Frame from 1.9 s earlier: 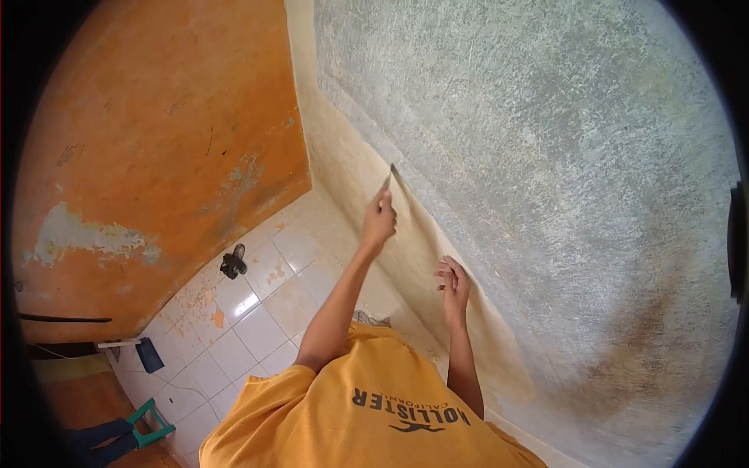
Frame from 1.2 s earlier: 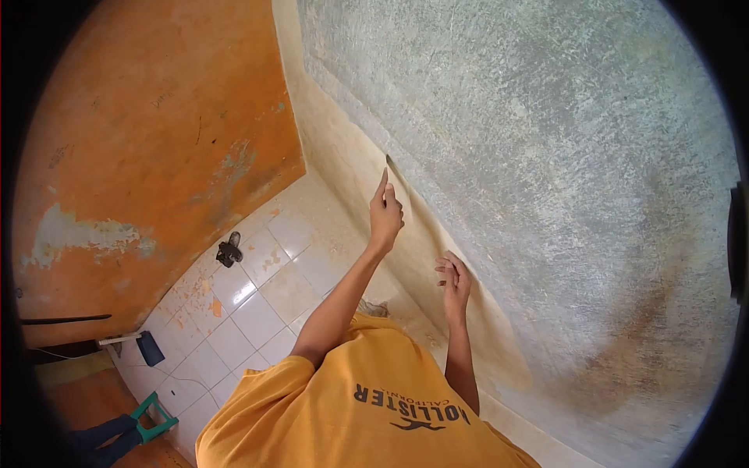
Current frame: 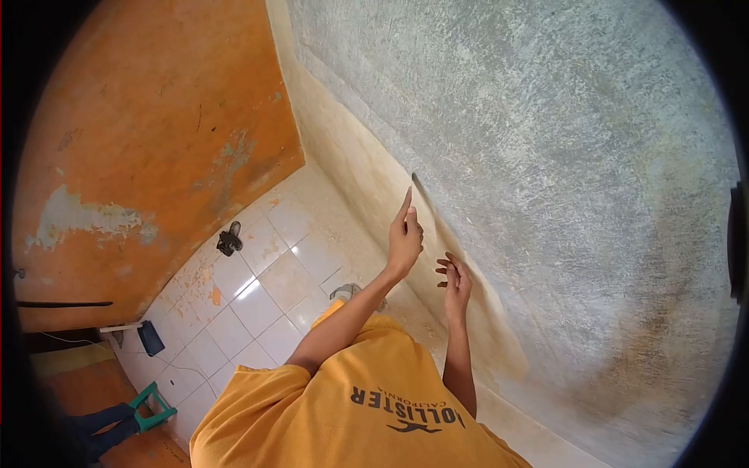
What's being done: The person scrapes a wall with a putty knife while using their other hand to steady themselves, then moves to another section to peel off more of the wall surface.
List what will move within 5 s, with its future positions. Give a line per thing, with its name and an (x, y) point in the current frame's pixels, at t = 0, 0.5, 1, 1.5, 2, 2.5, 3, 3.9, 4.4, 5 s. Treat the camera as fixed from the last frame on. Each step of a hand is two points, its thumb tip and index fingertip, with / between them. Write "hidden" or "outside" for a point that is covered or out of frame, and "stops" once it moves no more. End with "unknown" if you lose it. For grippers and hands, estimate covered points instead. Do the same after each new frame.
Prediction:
putty knife with green handle: (410, 200) (395, 184) (396, 188) (393, 183) (374, 164) (390, 176) (399, 191) (413, 211) (412, 205) (405, 198)
left hand: (414, 209)/(412, 192) (399, 191)/(399, 178) (399, 193)/(397, 180) (394, 190)/(394, 178) (378, 169)/(380, 159) (387, 177)/(387, 166) (404, 200)/(402, 184) (415, 220)/(413, 205) (415, 212)/(415, 197) (412, 206)/(408, 190)
right hand: (450, 264)/(447, 254) (458, 278)/(456, 267) (450, 264)/(447, 253) (443, 262)/(440, 251) (449, 248)/(446, 238) (448, 240)/(443, 231) (455, 253)/(453, 243) (467, 280)/(462, 269) (471, 287)/(467, 275) (463, 283)/(457, 273)

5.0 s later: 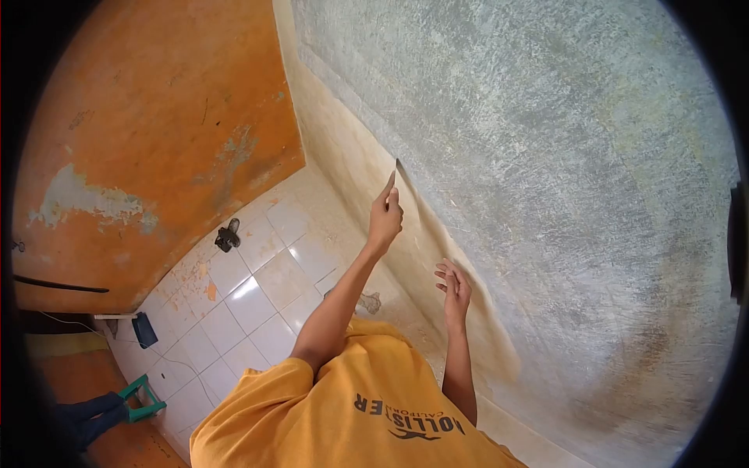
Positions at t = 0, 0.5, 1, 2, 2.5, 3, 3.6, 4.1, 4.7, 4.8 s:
putty knife with green handle: (392, 184) (400, 191) (388, 181) (408, 218) (448, 285) (497, 326) (489, 322) (492, 323) (486, 312) (481, 309)
left hand: (398, 190)/(396, 177) (403, 198)/(403, 186) (391, 188)/(393, 178) (396, 217)/(403, 213) (420, 277)/(422, 270) (446, 286)/(446, 268) (418, 287)/(415, 273) (416, 282)/(416, 269) (404, 283)/(405, 276) (406, 283)/(407, 276)
right hand: (450, 270)/(444, 261) (446, 262)/(440, 254) (441, 258)/(434, 250) (420, 250)/(416, 241) (436, 293)/(433, 284) (495, 342)/(496, 324) (485, 334)/(490, 318) (488, 327)/(495, 313) (482, 324)/(486, 309) (478, 324)/(483, 308)

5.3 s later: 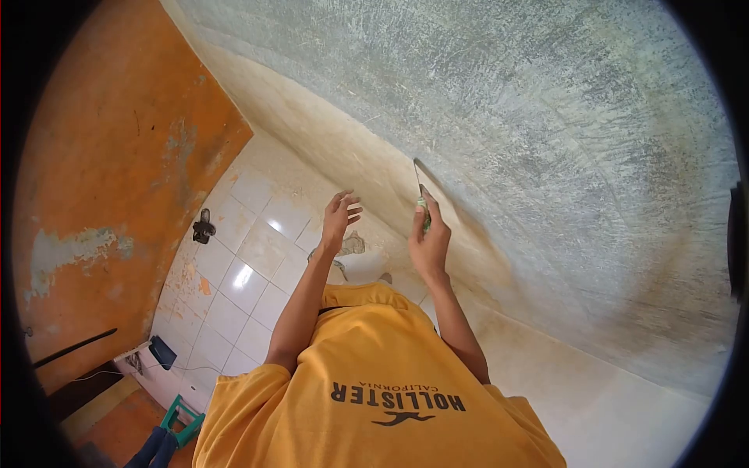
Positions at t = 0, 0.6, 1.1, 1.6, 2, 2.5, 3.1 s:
putty knife with green handle: (420, 193) (427, 201) (415, 188) (413, 187) (386, 168) (388, 171) (382, 168)
left hand: (348, 194)/(352, 190) (334, 196)/(339, 192) (337, 194)/(344, 190) (326, 191)/(333, 186) (320, 185)/(329, 182) (304, 171)/(313, 169) (319, 168)/(330, 166)
right hand: (424, 211)/(426, 194) (426, 219)/(430, 202) (417, 204)/(419, 185) (410, 201)/(413, 184) (391, 184)/(393, 168) (386, 187)/(390, 170) (379, 183)/(384, 167)

